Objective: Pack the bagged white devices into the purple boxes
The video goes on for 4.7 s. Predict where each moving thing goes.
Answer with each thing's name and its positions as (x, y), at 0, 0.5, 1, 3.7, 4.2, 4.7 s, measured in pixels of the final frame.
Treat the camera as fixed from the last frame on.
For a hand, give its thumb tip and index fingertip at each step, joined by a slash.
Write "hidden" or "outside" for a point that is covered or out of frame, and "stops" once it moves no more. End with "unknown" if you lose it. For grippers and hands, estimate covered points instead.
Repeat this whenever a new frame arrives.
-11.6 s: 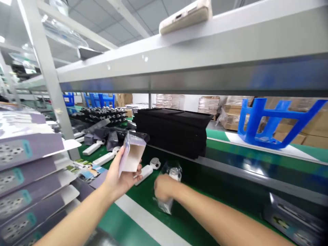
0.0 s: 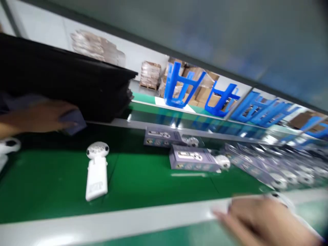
purple product box: (64, 119) (47, 170) (68, 163) hidden hidden outside
clear plastic bag: hidden outside (247, 242) (148, 139) hidden hidden
white device with soccer-ball head: (97, 172) (97, 172) (97, 172) (143, 139) hidden hidden
left hand: (81, 118)/(78, 111) (35, 177)/(42, 171) (67, 149)/(67, 152) unknown

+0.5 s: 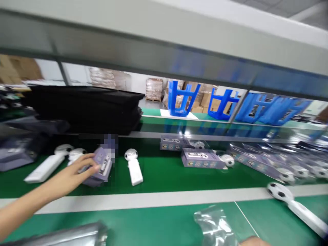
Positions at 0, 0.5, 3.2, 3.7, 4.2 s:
purple product box: (101, 165) (108, 163) hidden hidden (42, 164)
clear plastic bag: (216, 228) (228, 203) (158, 146) hidden hidden
white device with soccer-ball head: (134, 167) (134, 167) (155, 144) hidden hidden
left hand: (98, 167)/(97, 167) (108, 153)/(105, 157) unknown

